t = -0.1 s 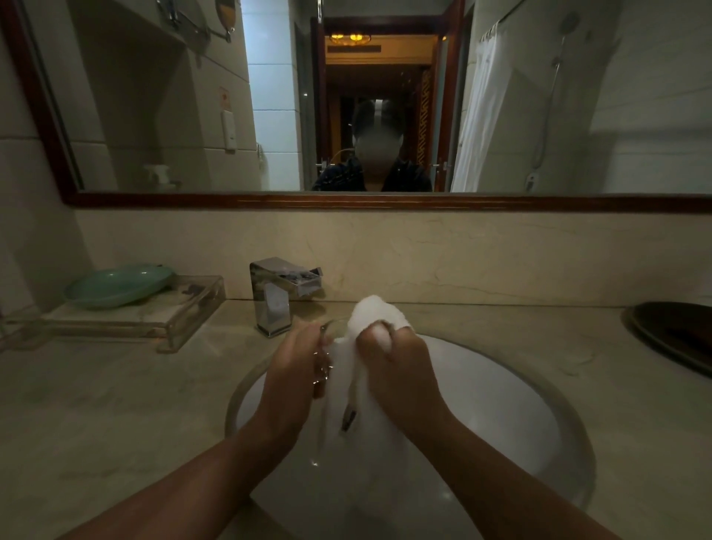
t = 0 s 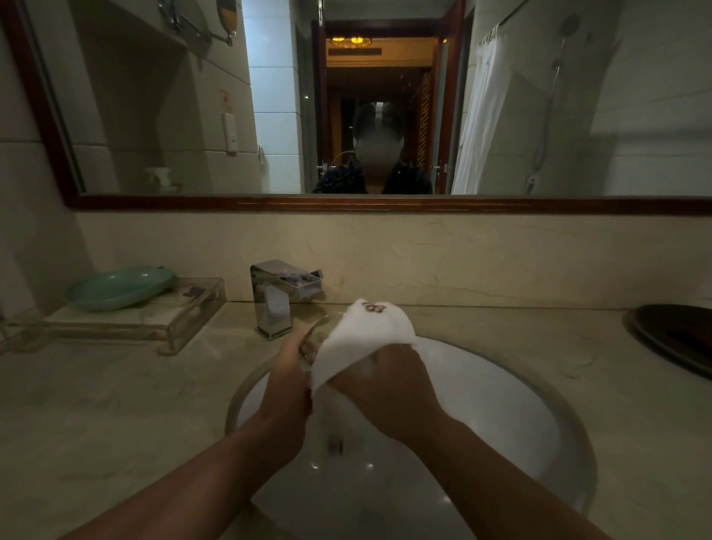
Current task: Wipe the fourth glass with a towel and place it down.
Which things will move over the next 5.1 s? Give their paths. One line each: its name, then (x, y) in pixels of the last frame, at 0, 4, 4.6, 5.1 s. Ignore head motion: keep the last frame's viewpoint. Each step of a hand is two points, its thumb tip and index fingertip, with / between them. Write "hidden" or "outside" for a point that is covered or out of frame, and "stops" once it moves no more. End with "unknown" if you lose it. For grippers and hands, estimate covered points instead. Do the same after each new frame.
clear drinking glass: (320, 343) (340, 338) (327, 344) (328, 332)
white hand towel: (358, 351) (368, 372) (380, 350) (342, 364)
left hand: (312, 329)/(343, 339) (343, 349)/(354, 338) (308, 312)/(328, 344) (295, 299)/(323, 314)
right hand: (317, 382)/(339, 352) (371, 326)/(371, 344) (394, 346)/(373, 351) (324, 414)/(327, 362)

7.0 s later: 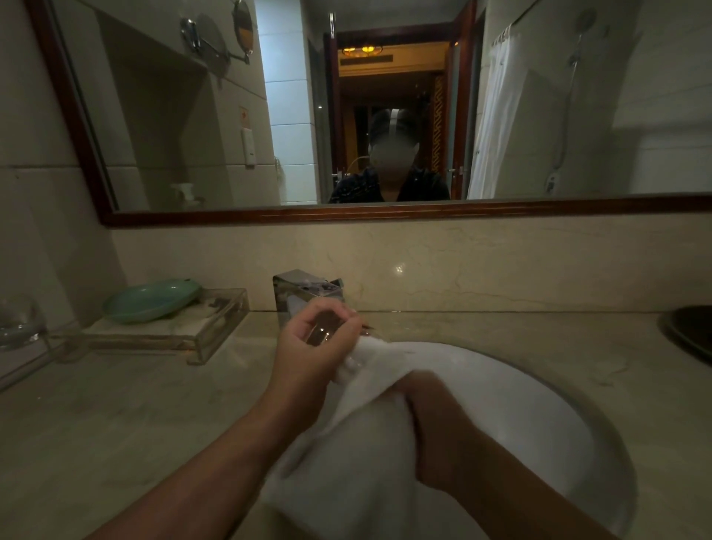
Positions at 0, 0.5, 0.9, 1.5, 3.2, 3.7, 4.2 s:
clear drinking glass: (343, 341) (362, 349) (347, 334) (340, 343) (365, 323) (360, 341) (352, 336)
white hand towel: (362, 429) (373, 371) (395, 417) (370, 432) hidden hidden (386, 373)
left hand: (363, 323)/(352, 323) (344, 300)/(365, 308) (369, 330)/(352, 314) (359, 322)/(359, 325) (340, 309)/(358, 322) (362, 322)/(371, 337) (353, 315)/(360, 299)
right hand: (360, 366)/(332, 358) (367, 384)/(357, 377) (386, 348)/(355, 348) (356, 391)/(343, 380) unknown

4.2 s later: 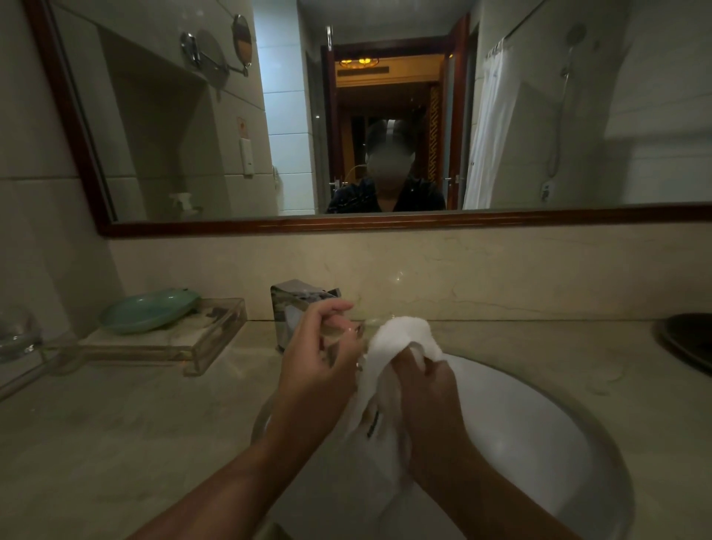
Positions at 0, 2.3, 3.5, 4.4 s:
clear drinking glass: (349, 347) (326, 340) outside outside
white hand towel: (384, 384) (375, 390) (13, 446) (73, 392)
left hand: (351, 326)/(357, 310) (362, 334)/(329, 304) outside outside
right hand: (397, 335)/(386, 343) (345, 313)/(365, 317) (1, 377)/(37, 401) (27, 399)/(77, 395)

